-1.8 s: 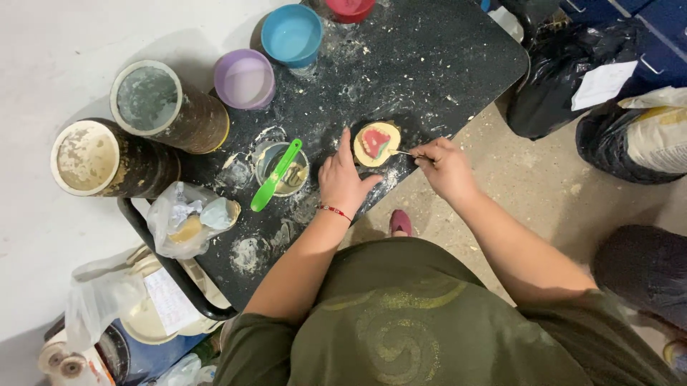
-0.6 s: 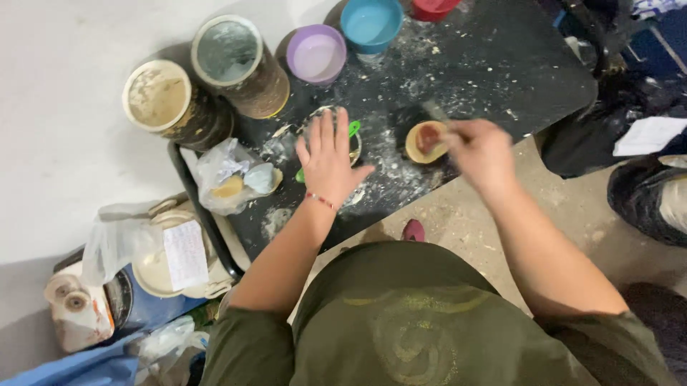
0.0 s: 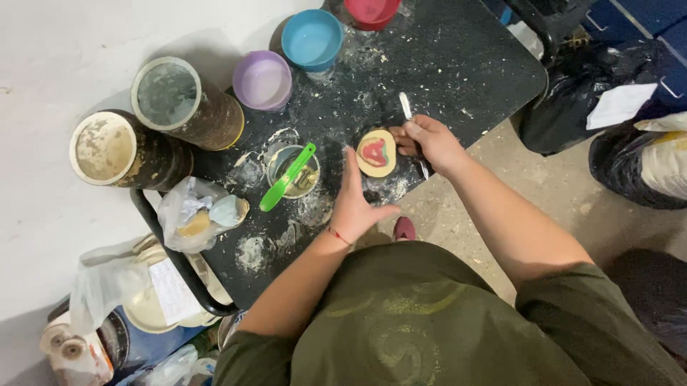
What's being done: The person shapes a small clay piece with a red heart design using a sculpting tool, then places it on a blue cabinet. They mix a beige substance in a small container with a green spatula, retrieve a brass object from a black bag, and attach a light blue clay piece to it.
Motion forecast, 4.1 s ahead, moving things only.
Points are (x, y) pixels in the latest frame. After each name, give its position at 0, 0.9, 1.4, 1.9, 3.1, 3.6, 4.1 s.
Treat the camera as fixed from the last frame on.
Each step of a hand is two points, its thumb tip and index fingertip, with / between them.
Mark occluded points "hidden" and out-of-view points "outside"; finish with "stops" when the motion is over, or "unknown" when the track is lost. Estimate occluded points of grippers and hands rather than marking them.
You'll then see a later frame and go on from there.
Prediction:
thin metal sculpting tool: (414, 134) (399, 132) (404, 139) (408, 142) (402, 181) (330, 179) (415, 170)
left hand: (403, 210)/(348, 147) (367, 221)/(346, 188) (368, 222)/(348, 189) (367, 222)/(348, 190) (344, 219)/(331, 189) (323, 185)/(281, 133) (368, 224)/(363, 196)
right hand: (405, 123)/(403, 129) (400, 134)/(395, 130) (405, 138)/(401, 136) (410, 142)/(408, 138) (407, 190)/(403, 181) (345, 188)/(335, 184) (422, 175)/(417, 167)

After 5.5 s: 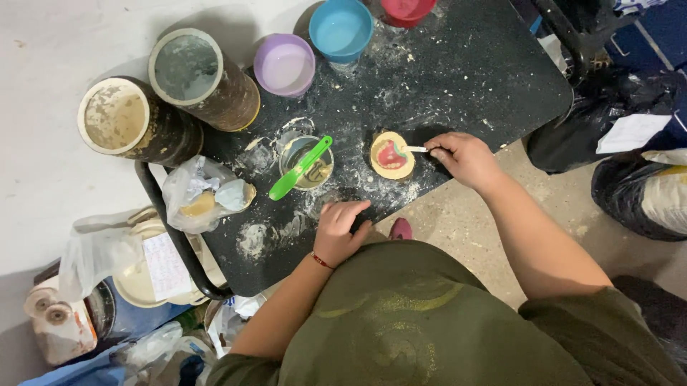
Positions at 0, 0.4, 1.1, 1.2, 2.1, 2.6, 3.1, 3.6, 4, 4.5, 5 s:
thin metal sculpting tool: (432, 149) (428, 134) (443, 161) (447, 168) (441, 141) (425, 142) (420, 149) (420, 149) (430, 135) (428, 152) (415, 178)
left hand: (368, 219)/(370, 201) (367, 220)/(368, 202) (372, 214)/(369, 195) (374, 197)/(366, 175) (376, 201)/(355, 152) (384, 189)/(381, 161) (385, 188)/(385, 162) (385, 188)/(385, 162) (385, 191)/(385, 164) (383, 190)/(385, 164) (377, 202)/(378, 174)
right hand: (430, 152)/(429, 146) (425, 138)/(424, 131) (440, 166)/(441, 159) (443, 174)/(444, 170) (439, 133)/(437, 134) (407, 149)/(411, 140) (402, 155)/(403, 141) (402, 155)/(403, 140) (430, 141)/(432, 133) (431, 155)/(430, 149) (416, 185)/(414, 177)

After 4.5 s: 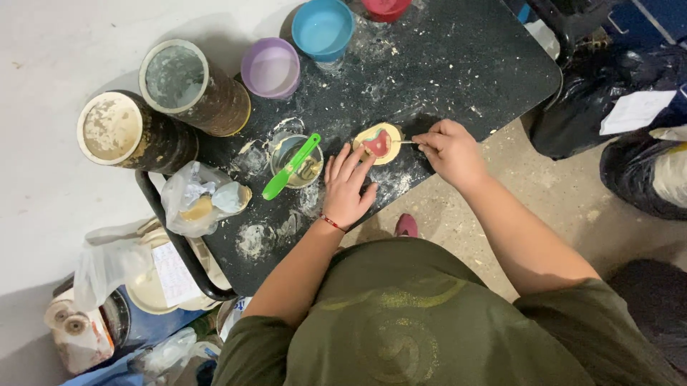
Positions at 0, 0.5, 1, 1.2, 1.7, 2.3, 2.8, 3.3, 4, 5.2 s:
thin metal sculpting tool: (416, 143) (405, 169) (322, 170) (335, 167) (425, 144) (402, 119) (411, 141) (412, 165) (322, 177) (430, 146)
left hand: (374, 183)/(374, 156) (368, 195)/(366, 167) (329, 176)/(290, 122) (324, 172)/(291, 119) (391, 191)/(348, 125) (384, 207)/(350, 157) (389, 206)/(354, 157) (393, 213)/(364, 160) (315, 188)/(285, 126) (391, 207)/(343, 133)
right hand: (420, 145)/(418, 139) (408, 175)/(405, 168) (331, 173)/(329, 173) (350, 176)/(347, 172) (424, 132)/(416, 138) (402, 124)/(401, 119) (417, 148)/(412, 141) (418, 171)/(413, 163) (336, 184)/(326, 177) (433, 129)/(424, 139)

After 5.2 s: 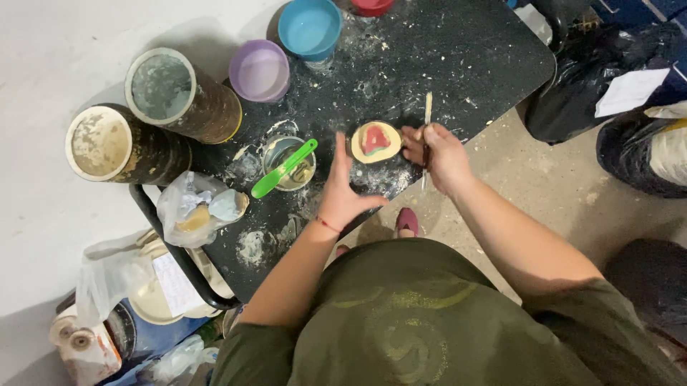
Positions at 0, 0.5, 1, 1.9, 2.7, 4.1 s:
thin metal sculpting tool: (426, 142) (406, 124) (415, 142) (403, 173) (326, 172) (411, 176)
left hand: (391, 205)/(338, 133) (370, 174)/(340, 128) (374, 173)/(348, 125) (375, 194)/(347, 145) (316, 180)/(275, 127) (359, 222)/(358, 208)
right hand: (428, 124)/(420, 134) (413, 130)/(408, 122) (425, 148)/(418, 141) (410, 183)/(405, 173) (341, 178)/(336, 176) (420, 181)/(416, 175)

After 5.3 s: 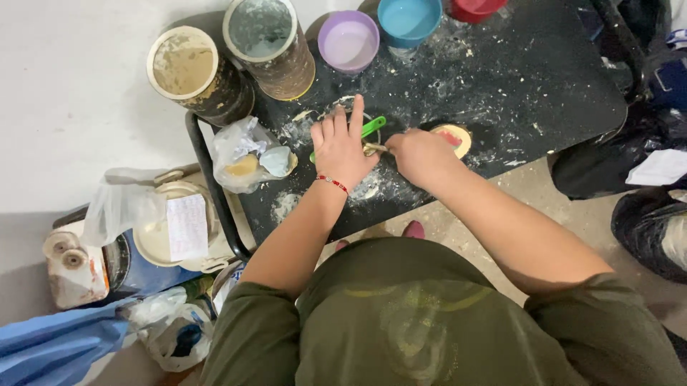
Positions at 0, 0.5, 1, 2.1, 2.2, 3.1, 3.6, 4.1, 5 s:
round beige plaster mold with red heart-like design: (452, 140) (452, 140) (457, 141) outside outside outside outside outside hidden
thin metal sculpting tool: (385, 149) (508, 105) (508, 105) hidden hidden hidden hidden hidden hidden
left hand: (378, 155)/(356, 98) (385, 161)/(357, 98) (464, 168)/(436, 106) (673, 170)/outside outside outside outside outside outside/(673, 195)
right hand: (398, 154)/(393, 151) (508, 117)/(508, 99) (522, 114)/(523, 88) outside outside outside outside outside outside

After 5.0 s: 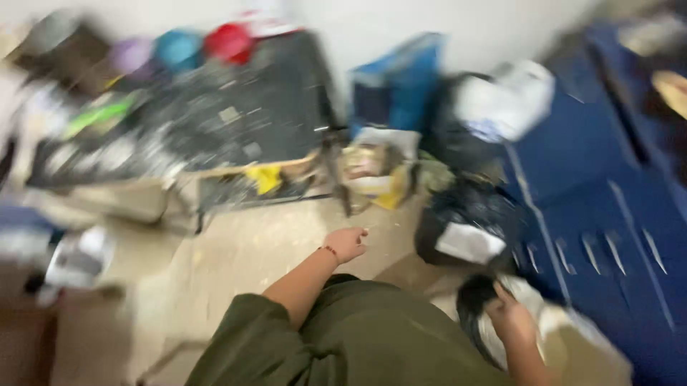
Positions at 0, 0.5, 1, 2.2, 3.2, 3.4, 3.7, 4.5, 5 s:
green plastic spatula: (101, 115) (101, 115) (101, 115) (128, 83) (187, 118) (201, 123) (201, 126) (67, 106) (73, 106)
small clear mixing cup with beige paste: (107, 118) (107, 118) (107, 118) (102, 106) (132, 117) (132, 117) (132, 117) (78, 113) (1, 84)
left hand: (362, 247)/(364, 237) (194, 337)/(190, 336) (152, 333)/(154, 333) (64, 126)/(82, 119) (90, 116)/(125, 113) (92, 122)/(123, 121) (112, 124)/(140, 125) (74, 104)/(114, 101) (10, 84)/(37, 72)
right hand: (491, 308)/(498, 280) (364, 259)/(373, 235) (193, 192)/(198, 184) (136, 91)/(144, 106) (193, 131)/(194, 137) (204, 136)/(207, 140) (206, 138)/(207, 140) (90, 111)/(90, 107) (84, 128)/(96, 118)

